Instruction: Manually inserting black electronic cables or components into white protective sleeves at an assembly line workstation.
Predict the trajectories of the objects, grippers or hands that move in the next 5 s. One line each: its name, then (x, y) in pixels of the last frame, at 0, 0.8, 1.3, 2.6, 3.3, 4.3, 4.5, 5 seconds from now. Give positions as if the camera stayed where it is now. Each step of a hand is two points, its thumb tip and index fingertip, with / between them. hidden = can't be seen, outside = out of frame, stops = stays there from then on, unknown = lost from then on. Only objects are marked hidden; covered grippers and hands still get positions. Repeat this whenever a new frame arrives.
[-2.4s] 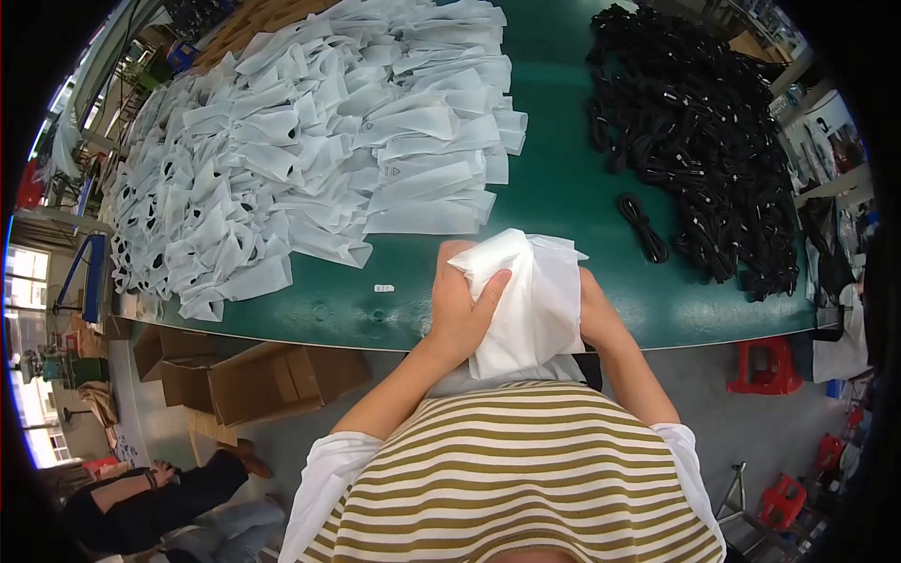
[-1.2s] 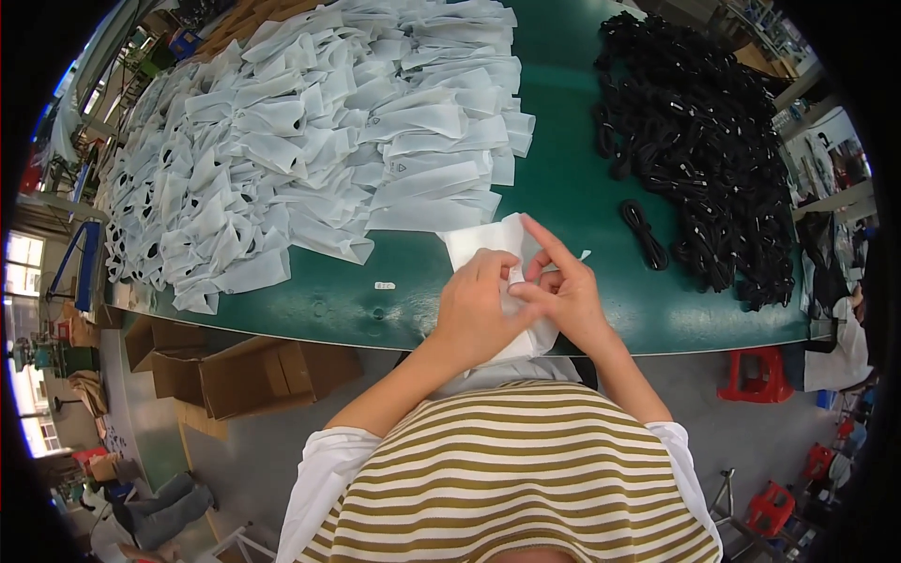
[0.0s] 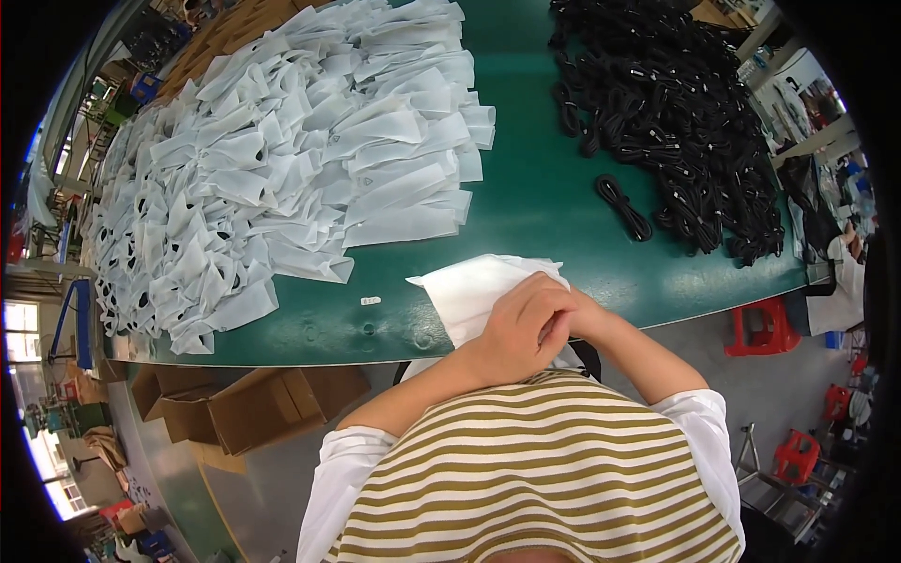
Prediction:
white plastic wrapper bag: (472, 289) (505, 315) (515, 314) (391, 331) (415, 298) hidden hidden hidden
stack of white sleeves: hidden hidden hidden (613, 266) (554, 240) (583, 251) (593, 243) (565, 236)
left hand: (567, 308)/(569, 301) (467, 290)/(459, 263) (468, 290)/(466, 265) (327, 271)/(348, 256) (351, 259)/(370, 247) (523, 264)/(517, 220) (542, 275)/(540, 226) (535, 285)/(546, 200)
right hand: (521, 312)/(516, 297) (499, 332)/(491, 286) (515, 316)/(514, 281) (617, 269)/(594, 242) (539, 263)/(543, 235) unknown

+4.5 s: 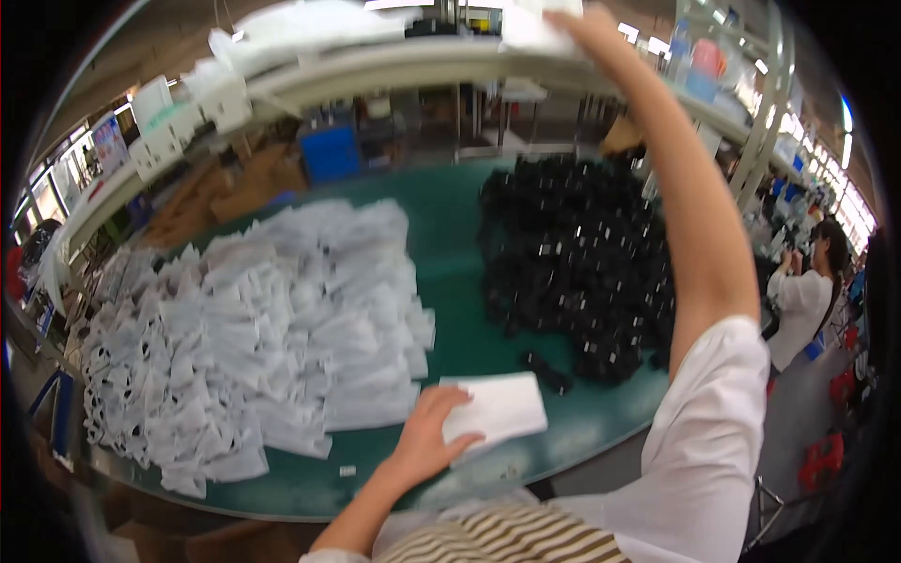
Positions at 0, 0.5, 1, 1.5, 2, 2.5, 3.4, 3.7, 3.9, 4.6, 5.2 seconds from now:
stack of white sleeves: (493, 410) (488, 406) (472, 433) (448, 456) stops
coiled black cable: (546, 373) (546, 373) (546, 373) (537, 363) (519, 421) (523, 426) (455, 420) hidden hidden hidden hidden
translucent white sleeve: hidden hidden hidden hidden (445, 457) (444, 454) (446, 431) (424, 412) (384, 418) hidden hidden
left hand: (478, 436)/(469, 400) (481, 445)/(477, 377) (453, 467)/(459, 412) (447, 465)/(440, 426) (474, 445)/(472, 442) (476, 442)/(475, 440) (446, 425)/(436, 422) (427, 432)/(424, 419) (372, 442)/(373, 410) (390, 424)/(381, 367) (386, 394)/(379, 339)
right hand: (552, 21)/(560, 26) (497, 285)/(496, 265) (483, 428)/(487, 403) (550, 369)/(556, 348) (534, 424)/(525, 414) (529, 439)/(527, 424) (475, 446)/(470, 426) (436, 428)/(431, 418) (400, 385)/(397, 371) (387, 327)/(378, 312) (388, 313)/(385, 289)

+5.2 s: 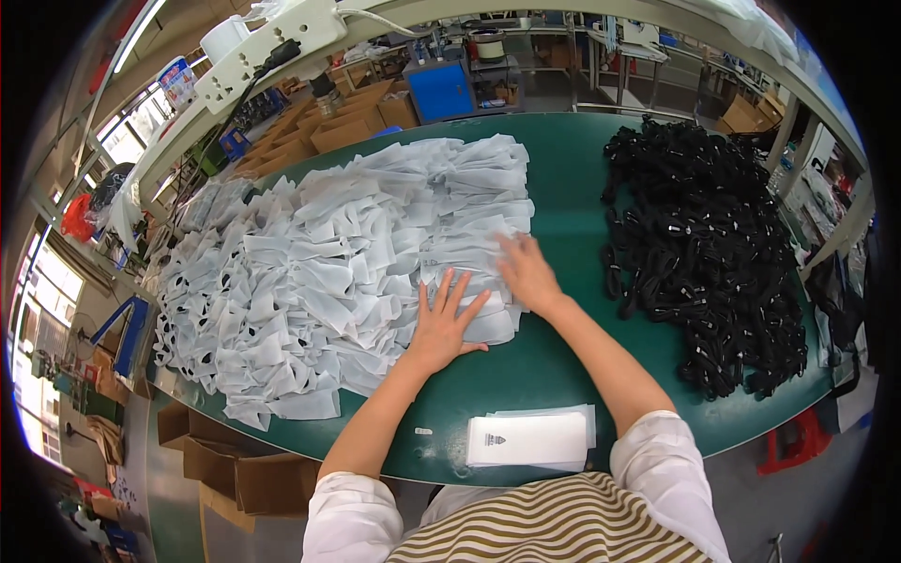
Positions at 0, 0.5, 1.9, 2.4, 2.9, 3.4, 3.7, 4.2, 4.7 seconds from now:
coiled black cable: hidden (605, 281) (596, 440) (554, 401) (529, 408) hidden hidden hidden hidden
translucent white sleeve: hidden hidden (533, 411) (544, 406) (521, 409) (487, 348) hidden hidden hidden
coiled black cable: hidden hidden hidden (640, 316) (640, 316) (639, 300) (616, 346) (616, 435) (573, 430)
translucent white sleeve: hidden hidden hidden hidden hidden hidden (524, 430) (537, 428) (552, 422)
left hand: (482, 351)/(487, 292) (519, 390)/(516, 359) (568, 437)/(572, 435) (546, 393)/(542, 397) (543, 434)/(542, 384) (488, 366)/(489, 335) (569, 436)/(568, 425) (558, 423)/(557, 420) (550, 421)/(546, 422)
right hand: (501, 265)/(501, 238) (613, 299)/(614, 285) (609, 449)/(597, 432) (557, 415)/(561, 401) (549, 407)/(556, 405) (631, 317)/(641, 305) (626, 370)/(630, 361) (646, 449)/(644, 436) (580, 446)/(580, 422)

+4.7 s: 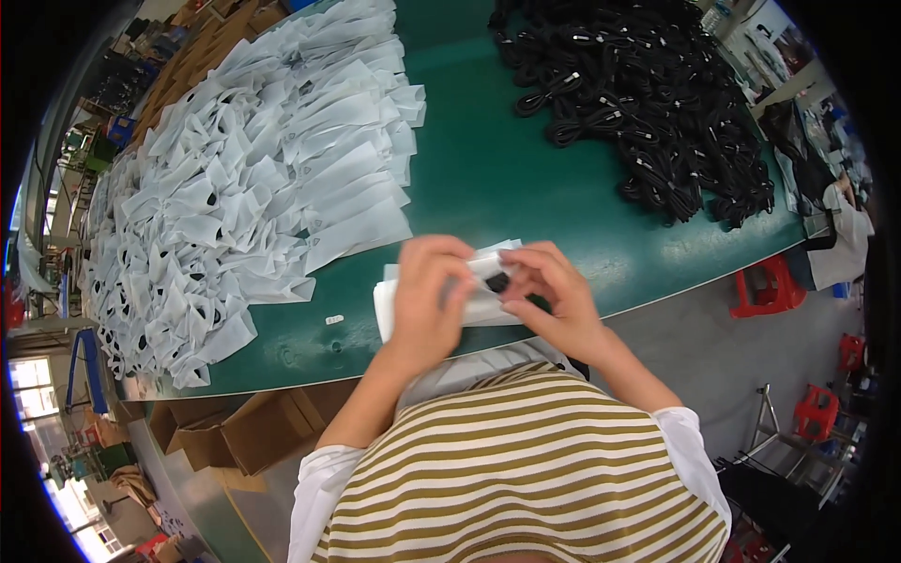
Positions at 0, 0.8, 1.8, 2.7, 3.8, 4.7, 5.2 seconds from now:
coiled black cable: hidden (591, 226) (504, 295) (377, 268) hidden hidden hidden
translucent white sleeve: hidden (450, 294) (448, 274) (371, 258) hidden hidden hidden
coiled black cable: hidden hidden hidden hidden (599, 229) (527, 295) (394, 255)
translucent white sleeve: hidden hidden hidden hidden (450, 295) (431, 285) (385, 248)
left hand: (469, 276)/(462, 277) (502, 289)/(500, 281) (464, 287)/(459, 286) (344, 222)/(340, 221) (506, 302)/(500, 283) (492, 293)/(489, 294) (338, 220)/(344, 220)
right hand: (517, 301)/(508, 270) (608, 236)/(601, 208) (504, 313)/(499, 299) (508, 258)/(497, 229) (597, 224)/(606, 190) (518, 310)/(510, 280) (511, 250)/(505, 213)

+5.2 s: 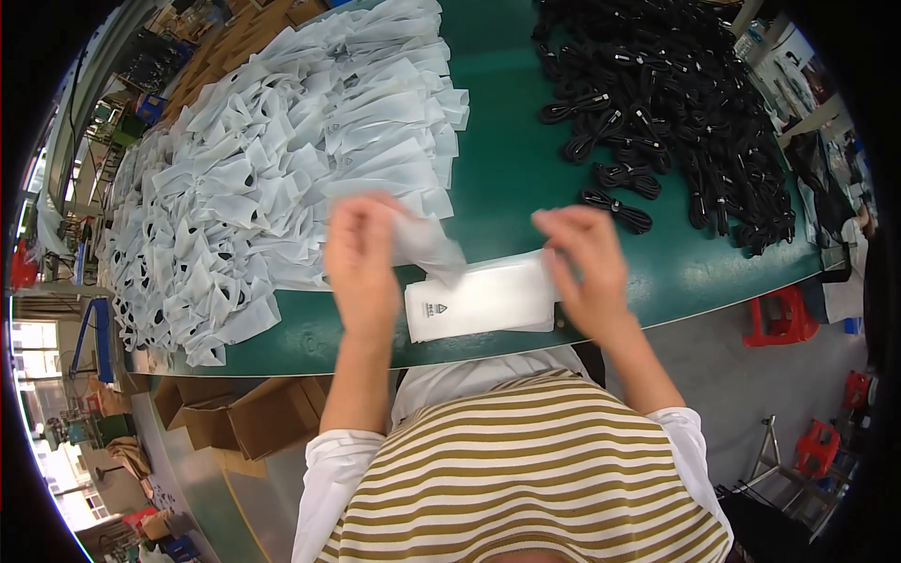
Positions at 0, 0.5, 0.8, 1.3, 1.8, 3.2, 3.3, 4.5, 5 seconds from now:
coiled black cable: (617, 211) (596, 233) (584, 285) (567, 311) (532, 286) hidden hidden hidden hidden
translucent white sleeve: hidden hidden (480, 297) (471, 291) (465, 276) (406, 208) (353, 169) hidden hidden
coiled black cable: (626, 179) (626, 179) (626, 179) (626, 179) (626, 179) (626, 179) (626, 179) (570, 307) (559, 312)
left hand: (381, 212)/(387, 214) (520, 283)/(519, 274) (519, 294)/(516, 289) (525, 309)/(525, 308) (496, 285)/(487, 281) (410, 211)/(401, 187) (372, 180)/(363, 158) (520, 292)/(518, 290) (519, 298)/(517, 295)
right hand: (545, 258)/(543, 221) (606, 250)/(604, 228) (597, 299)/(591, 274) (569, 315)/(559, 295) (545, 297)/(541, 274) (599, 164)/(596, 150) (615, 159)/(615, 145) (574, 309)/(563, 298) (568, 316)/(562, 299)

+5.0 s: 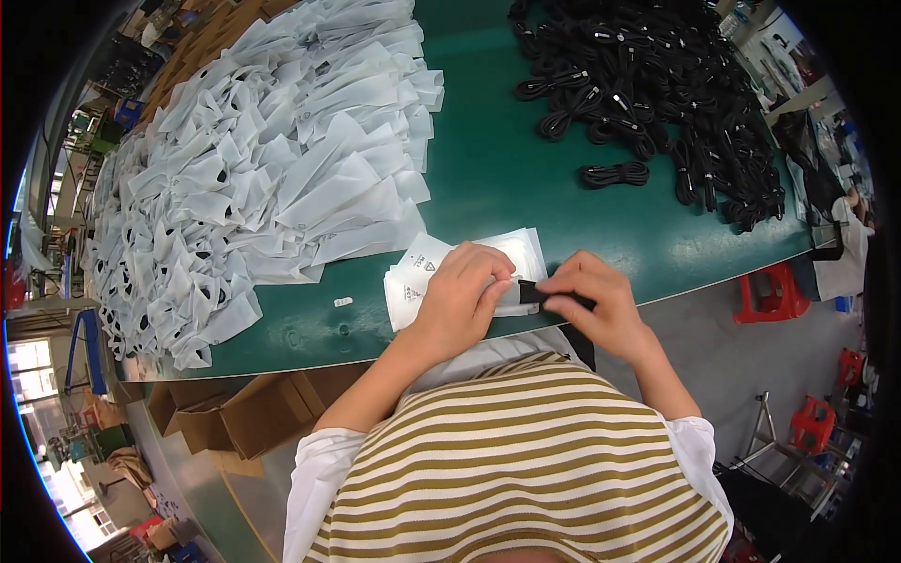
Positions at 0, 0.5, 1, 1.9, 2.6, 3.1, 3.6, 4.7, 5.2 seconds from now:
coiled black cable: (542, 293) (520, 291) (421, 221) hidden hidden hidden hidden hidden hidden
translucent white sleeve: (450, 270) (474, 283) (410, 209) hidden hidden hidden hidden hidden hidden
coiled black cable: (614, 175) (614, 175) (614, 175) (612, 187) (560, 289) (517, 281) (483, 226) hidden hidden
translucent white sleeve: hidden hidden hidden hidden (468, 285) (454, 275) (476, 246) (345, 145) hidden
left hand: (502, 280)/(499, 278) (499, 286)/(495, 281) (352, 173)/(370, 172) (509, 281)/(505, 261) (500, 280)/(495, 277) (477, 259)/(470, 257) (467, 239)/(464, 241) (377, 177)/(357, 125) (517, 291)/(514, 275)
right hand: (553, 297)/(546, 280) (528, 311)/(528, 288) (566, 223)/(562, 186) (628, 204)/(630, 186) (603, 291)/(571, 280) (544, 292)/(532, 271) (503, 272)/(504, 233) (579, 118)/(589, 102) (608, 118)/(600, 122)

